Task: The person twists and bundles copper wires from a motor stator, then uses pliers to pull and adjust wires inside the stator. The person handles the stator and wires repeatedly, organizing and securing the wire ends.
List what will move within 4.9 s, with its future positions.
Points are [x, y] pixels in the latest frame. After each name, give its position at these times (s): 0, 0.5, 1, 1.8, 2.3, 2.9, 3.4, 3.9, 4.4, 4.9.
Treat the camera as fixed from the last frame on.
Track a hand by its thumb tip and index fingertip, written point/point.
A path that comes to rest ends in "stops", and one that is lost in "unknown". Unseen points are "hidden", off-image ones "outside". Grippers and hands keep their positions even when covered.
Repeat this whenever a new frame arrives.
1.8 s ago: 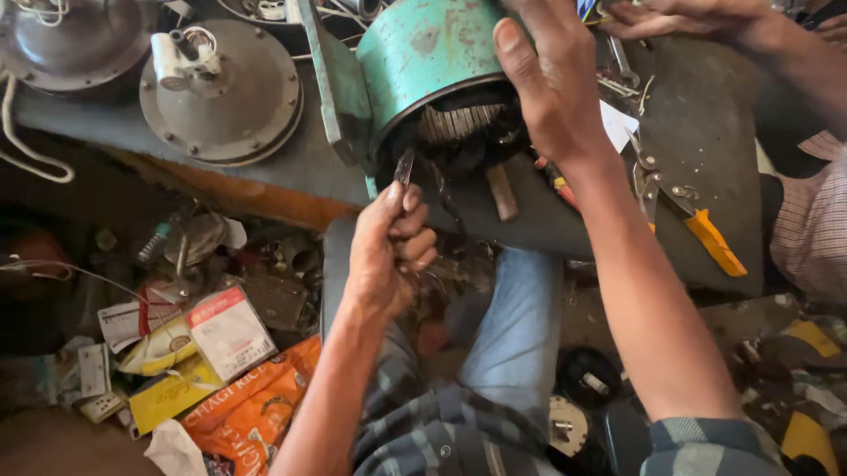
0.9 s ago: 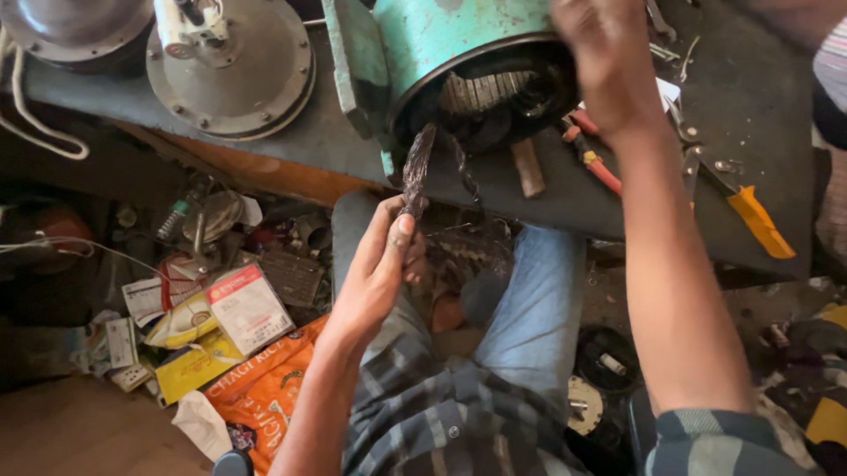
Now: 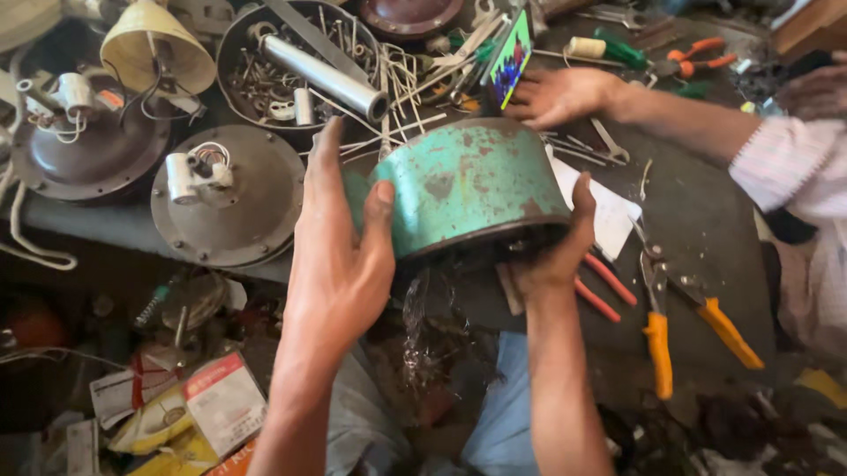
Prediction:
green motor stator housing: [466, 188] [493, 232] [406, 217] stops
bundle of dark copper wires: [417, 324] hidden hidden [409, 304] [407, 316] [391, 287] [421, 294] [433, 279] [424, 281] [420, 284]
left hand: [382, 186]/[330, 122] [373, 239]/[341, 188] [307, 263]/[307, 214] [395, 337]/[382, 309] [399, 312]/[389, 304] [398, 311]/[381, 298] [416, 323]/[385, 301] [480, 306]/[448, 297] [466, 311]/[439, 303] [456, 316]/[437, 308]
right hand: [589, 183]/[519, 166] [651, 204]/[590, 157] [456, 162]/[462, 131] [440, 337]/[435, 301] [460, 331]/[443, 298] [422, 272]/[435, 308] [458, 325]/[454, 321] [618, 254]/[622, 240] [649, 258]/[653, 242] [656, 114]/[659, 78]

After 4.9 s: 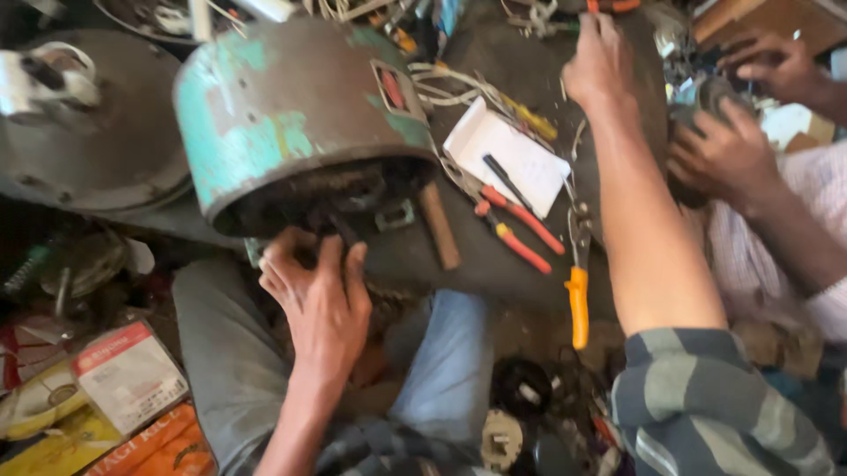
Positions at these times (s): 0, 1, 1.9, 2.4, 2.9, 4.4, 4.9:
green motor stator housing: [307, 132] [307, 132] [307, 132] [307, 132] [348, 169] stops
bundle of dark copper wires: [331, 227] [315, 237] [348, 256] [367, 294] stops
green-handled screwdriver: hidden [589, 115] [407, 260] [375, 252] [404, 287] [407, 249] [401, 249]
left hand: [361, 255]/[342, 248] [348, 257]/[331, 246] [325, 262]/[304, 249] [264, 249]/[190, 237] [301, 228]/[188, 205] [309, 227]/[184, 209] [304, 214]/[180, 206]
right hand: [576, 58]/[579, 19] [606, 145]/[613, 124] [394, 261]/[401, 243] [382, 266]/[369, 241] [393, 270]/[378, 260] [387, 245]/[395, 235] [380, 241]/[400, 239]

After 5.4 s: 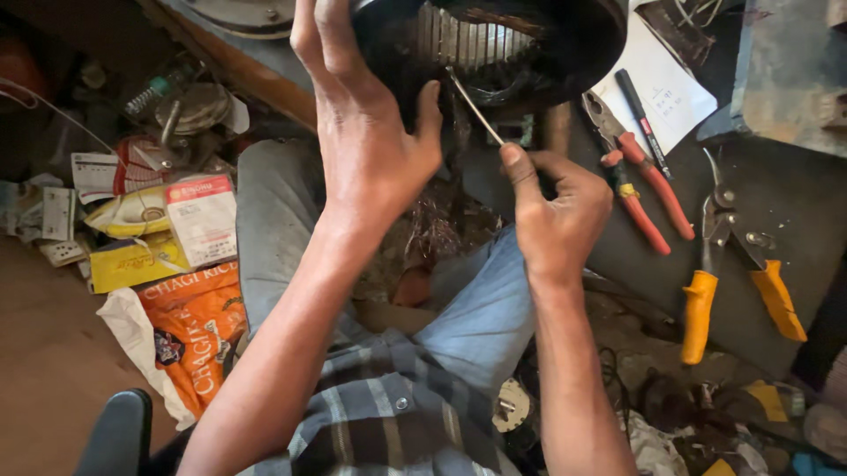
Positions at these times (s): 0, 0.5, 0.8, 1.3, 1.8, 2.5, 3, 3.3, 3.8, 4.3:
green motor stator housing: [487, 46] [477, 45] [475, 23] [475, 23] [475, 23] [475, 23] [475, 23] [475, 23] [496, 25] [543, 19]
bundle of dark copper wires: [437, 218] [437, 218] [437, 218] [458, 199] [460, 203] [453, 208] stops
green-handled screwdriver: [510, 152] [519, 165] [625, 237] [678, 181] [711, 204] stops
red-handled pliers: [626, 159] [626, 159] [626, 159] [629, 168] [644, 184] [565, 159] [561, 154] [548, 139] [541, 161] [535, 170]
left hand: [425, 93]/[325, 4] [421, 97]/[326, 5] [447, 122]/[405, 65] [471, 124]/[436, 56] [449, 131]/[407, 109] [303, 158]/[287, 139] [298, 117]/[281, 96] unknown
right hand: [508, 150]/[517, 160] [503, 145]/[515, 155] [613, 214]/[627, 215] [651, 203]/[677, 174] [641, 218]/[657, 202] [584, 176]/[561, 167] [591, 155]/[557, 155] [570, 139]/[535, 127] [573, 162]/[533, 155] [536, 195]/[519, 178]

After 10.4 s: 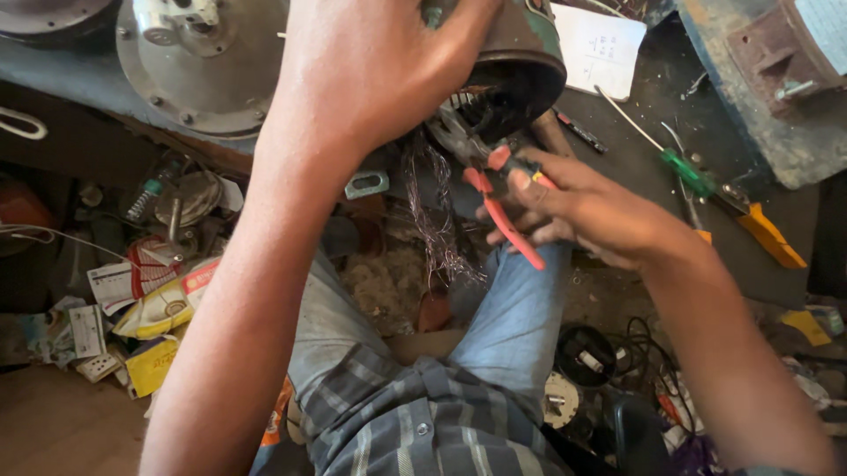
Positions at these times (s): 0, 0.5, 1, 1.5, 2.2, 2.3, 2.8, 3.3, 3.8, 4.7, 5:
green motor stator housing: hidden hidden [488, 82] [488, 82] [459, 115] [463, 118] [439, 96] stops
red-handled pliers: [490, 172] [483, 165] [508, 197] [576, 243] [574, 260] [575, 260] [572, 262] [570, 267] [563, 263] [488, 174] [483, 167]
right hand: [513, 176]/[493, 162] [482, 189]/[479, 171] [509, 224]/[516, 199] [569, 267]/[574, 237] [577, 285]/[575, 255] [578, 284]/[575, 254] [573, 286]/[575, 259] [573, 290]/[570, 260] [568, 290]/[564, 261] [525, 175]/[487, 180] [524, 167]/[484, 175]

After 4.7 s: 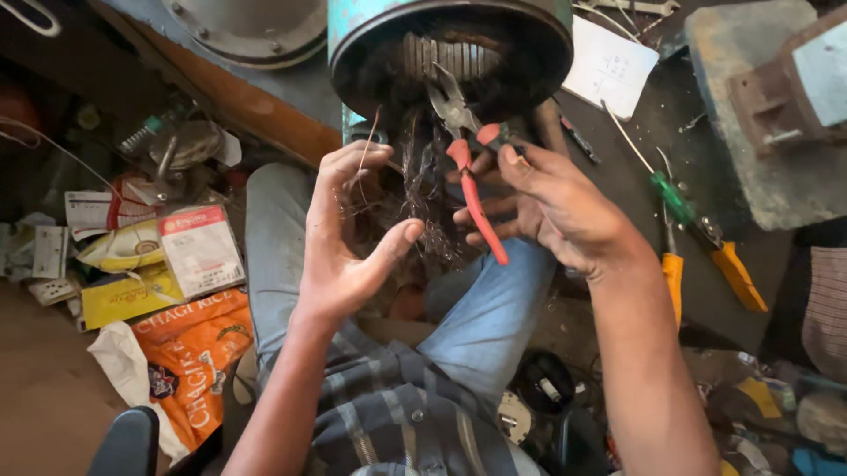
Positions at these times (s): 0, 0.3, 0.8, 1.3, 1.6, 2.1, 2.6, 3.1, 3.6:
green motor stator housing: [450, 56] [450, 56] [450, 56] [450, 56] [452, 43] [444, 40] [456, 37] [454, 37] [446, 37]
red-handled pliers: [474, 145] [471, 139] [471, 151] [467, 146] [457, 117] [451, 138] [479, 144] [473, 131] [465, 153]
left hand: [420, 223]/[378, 152] [405, 226]/[367, 158] [417, 237]/[382, 147] [363, 165]/[358, 105] [366, 52]/outside [357, 48]/outside [372, 53]/outside stops
right hand: [506, 150]/[473, 154] [508, 145]/[471, 150] [489, 162]/[471, 163] [494, 153]/[471, 171] [486, 118]/[457, 131] [443, 181]/[462, 155] [518, 146]/[475, 158] [495, 141]/[468, 145] [461, 188]/[469, 150]

